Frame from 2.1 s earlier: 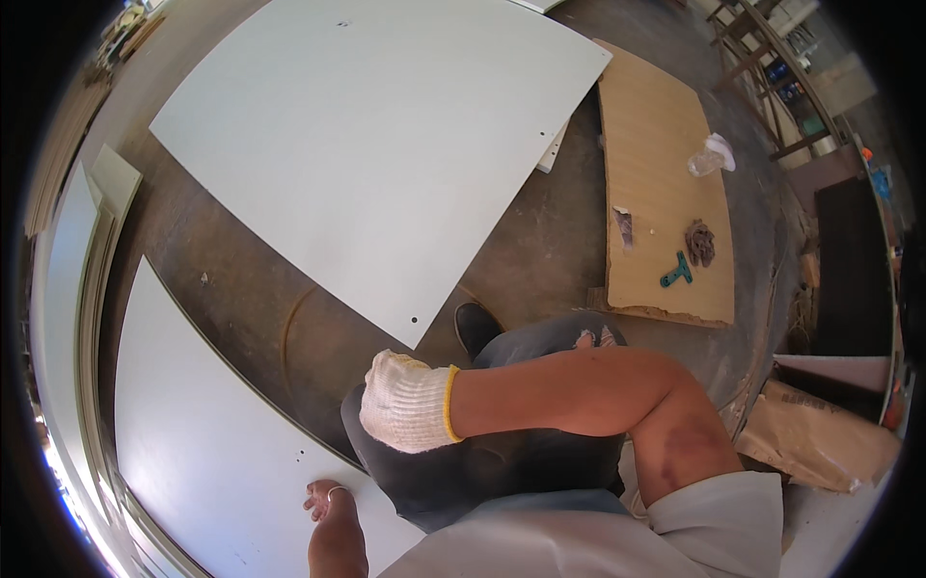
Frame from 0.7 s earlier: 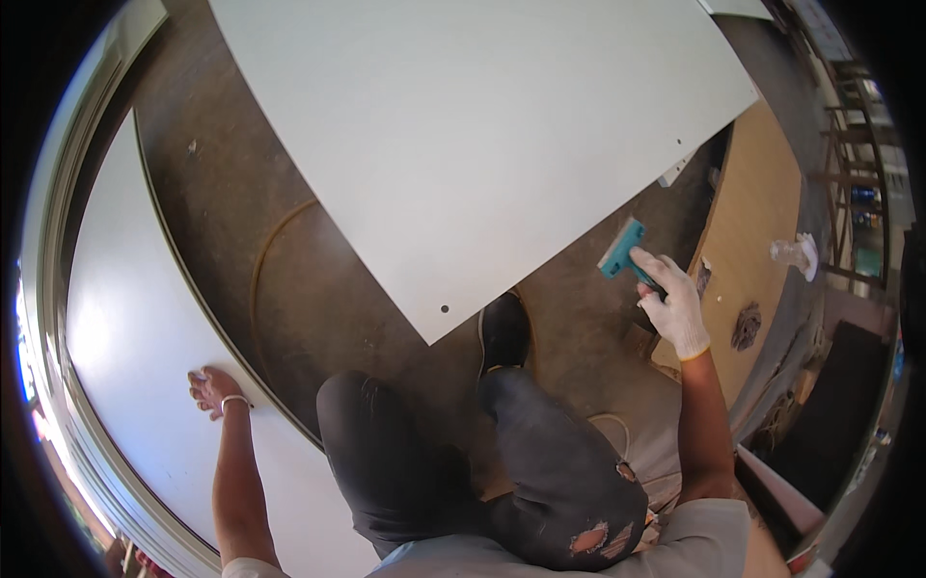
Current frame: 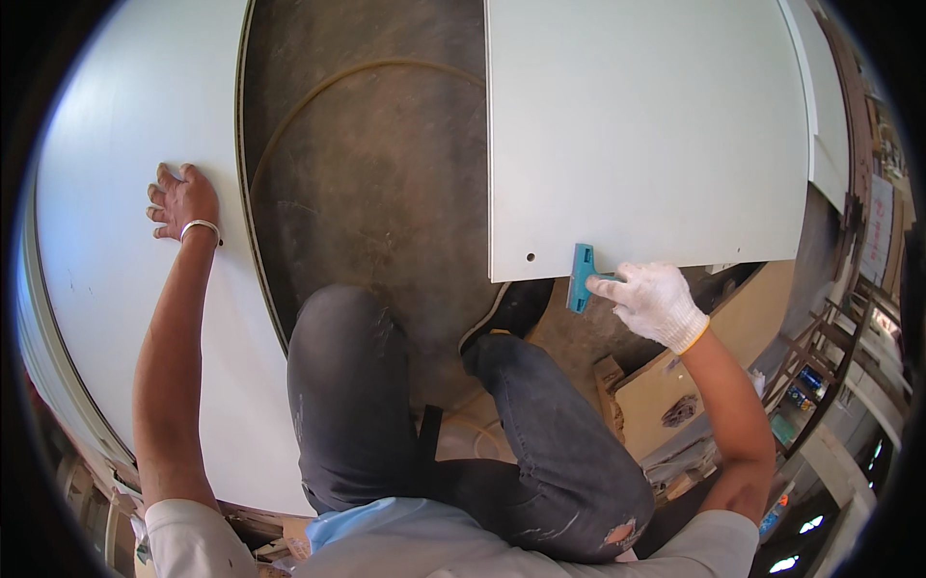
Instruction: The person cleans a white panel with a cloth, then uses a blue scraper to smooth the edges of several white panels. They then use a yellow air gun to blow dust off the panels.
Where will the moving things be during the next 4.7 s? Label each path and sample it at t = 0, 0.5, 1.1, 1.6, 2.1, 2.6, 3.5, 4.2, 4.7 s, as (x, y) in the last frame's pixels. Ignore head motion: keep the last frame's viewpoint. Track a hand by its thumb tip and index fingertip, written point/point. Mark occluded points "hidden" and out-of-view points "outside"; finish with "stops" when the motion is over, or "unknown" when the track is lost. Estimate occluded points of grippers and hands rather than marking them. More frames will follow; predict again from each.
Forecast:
blue hand scraper: (584, 279) (568, 279) (528, 282) (537, 281) (541, 242) (607, 283) (530, 274) (526, 242) (538, 220)
right hand: (618, 304)/(594, 283) (588, 311)/(565, 285) (542, 322)/(530, 287) (542, 319)/(536, 282) (549, 290)/(542, 241) (628, 311)/(613, 282) (543, 317)/(532, 271) (534, 287)/(529, 247) (538, 252)/(535, 207)

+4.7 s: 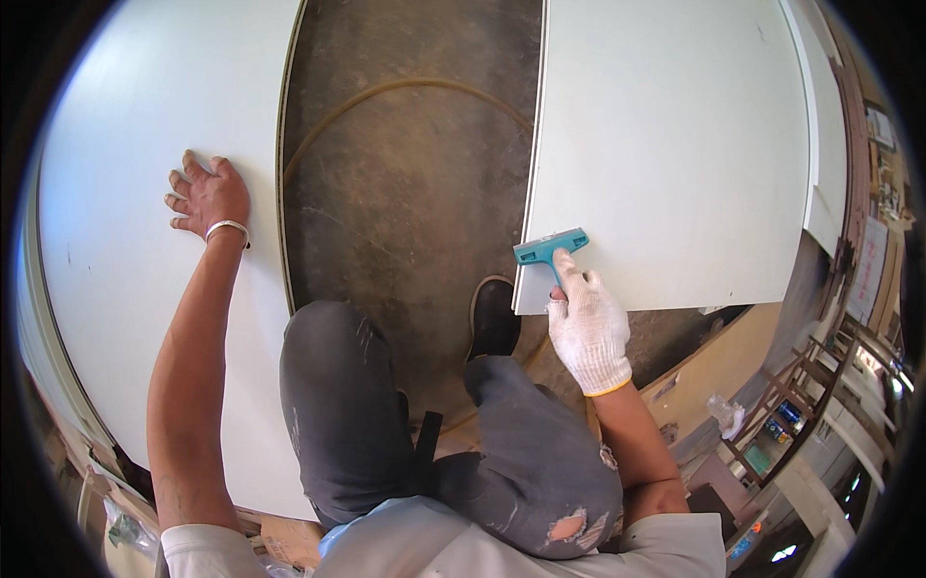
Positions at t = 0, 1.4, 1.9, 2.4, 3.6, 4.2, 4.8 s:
blue hand scraper: (554, 251) (551, 30) outside outside hidden hidden hidden
left hand: (213, 158)/(182, 153) (217, 202)/(186, 191) (235, 172)/(216, 183) outside unknown
right hand: (560, 286)/(561, 244) (550, 59)/(556, 42) outside outside unknown

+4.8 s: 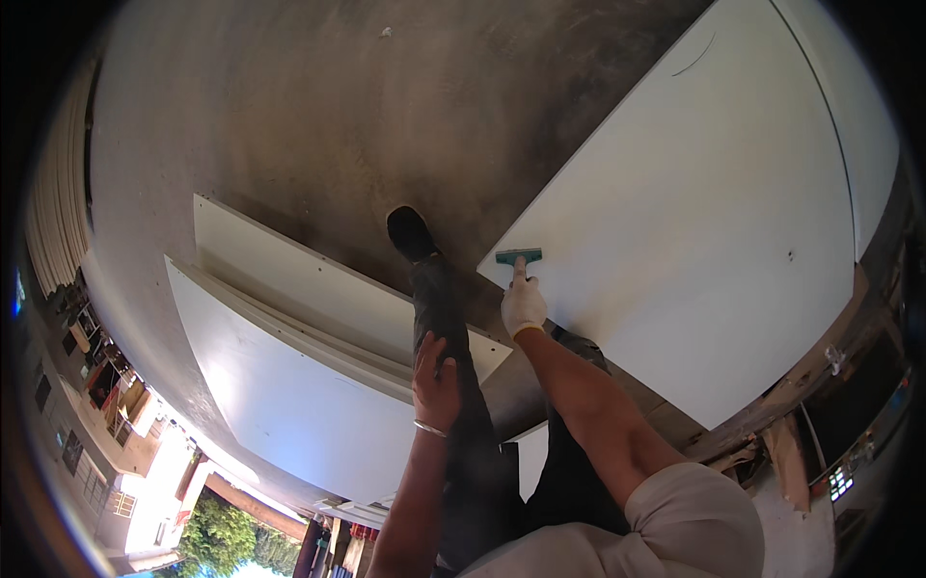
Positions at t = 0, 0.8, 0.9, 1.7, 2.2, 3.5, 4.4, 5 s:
blue hand scraper: (518, 259) (564, 194) (573, 185) (694, 22) outside outside outside outside
left hand: (450, 362)/(444, 341) (304, 205)/(309, 191) (309, 204)/(314, 191) outside outside outside unknown
right hand: (511, 286)/(524, 258) (544, 208)/(568, 195) (552, 199)/(576, 186) (693, 31)/(696, 26) outside outside outside outside

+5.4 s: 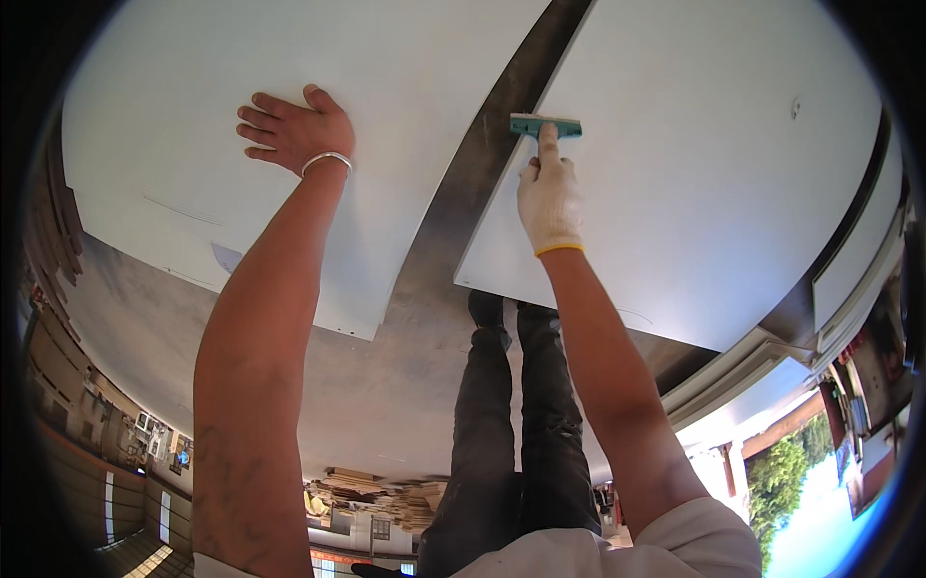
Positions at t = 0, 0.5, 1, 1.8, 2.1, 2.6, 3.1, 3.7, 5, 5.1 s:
blue hand scraper: (546, 130) (553, 159) outside outside outside outside outside outside outside outside
left hand: (311, 88)/(253, 97) (314, 99)/(258, 105) (312, 108)/(259, 113) (314, 114)/(261, 119) (305, 114)/(254, 120) outside stops
right hand: (535, 168)/(550, 131) (546, 190)/(558, 154) outside outside outside outside outside outside outside outside

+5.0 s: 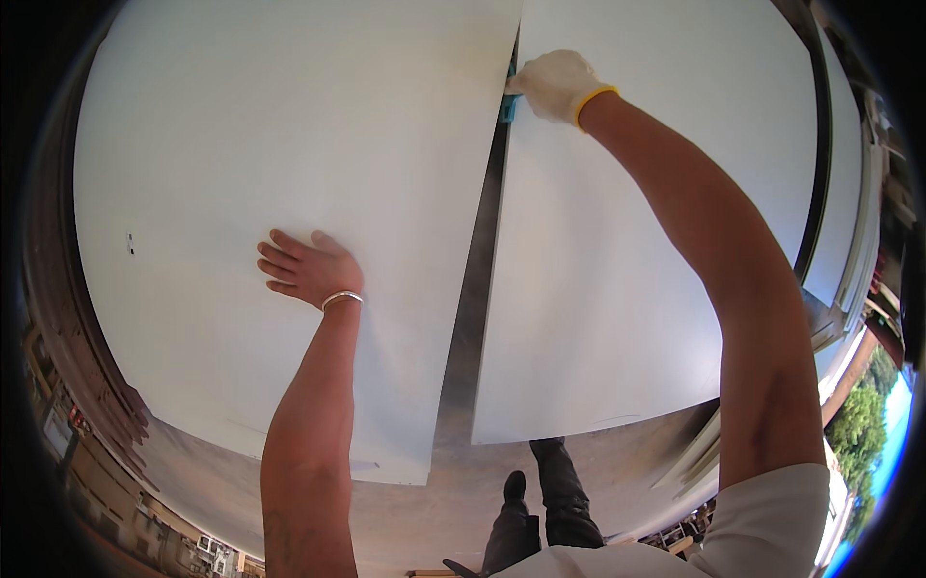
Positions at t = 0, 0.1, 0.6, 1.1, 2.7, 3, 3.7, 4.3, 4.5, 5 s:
blue hand scraper: (511, 92) (501, 135) (509, 334) (520, 245) (526, 158) (529, 144) (531, 61) (531, 78) (518, 118) (474, 420)
right hand: (547, 88)/(501, 82) (538, 136)/(496, 128) (511, 362)/(512, 331) (524, 276)/(527, 243) (535, 187)/(530, 157) (539, 179)/(534, 149) (553, 81)/(530, 57) (547, 102)/(531, 74) (542, 143)/(521, 117) (495, 433)/(473, 419)

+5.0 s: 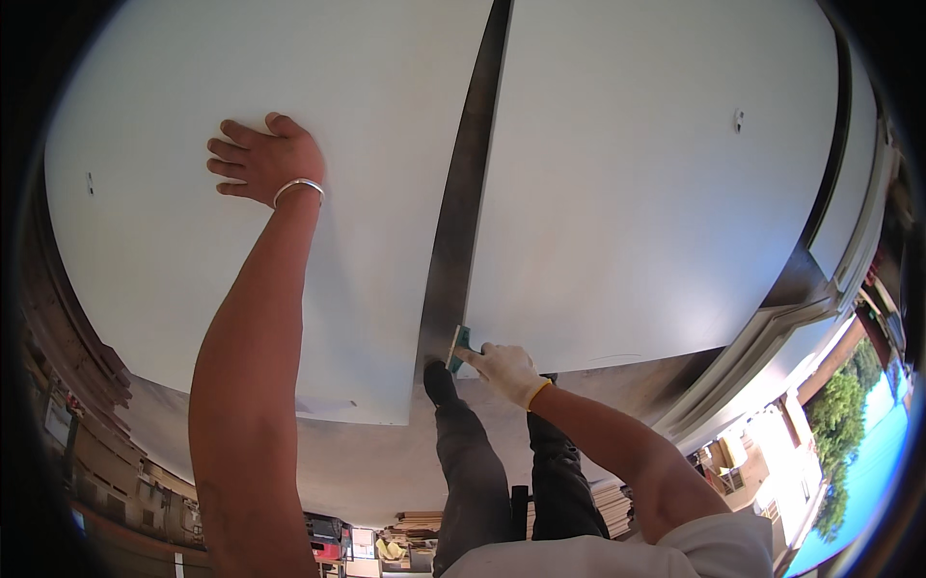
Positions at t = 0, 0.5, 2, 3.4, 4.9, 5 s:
blue hand scraper: (460, 350) (465, 414) (538, 435) (719, 388) (758, 277) (761, 273)
left hand: (273, 117)/(229, 126) (354, 97)/(333, 61) (537, 382)/(540, 361) (722, 325)/(727, 314) (718, 231)/(717, 200) (719, 235)/(716, 204)
right hand: (484, 365)/(460, 348) (465, 437)/(471, 411) (541, 440)/(533, 429) (714, 405)/(720, 389) (756, 289)/(759, 276) (758, 286)/(761, 273)

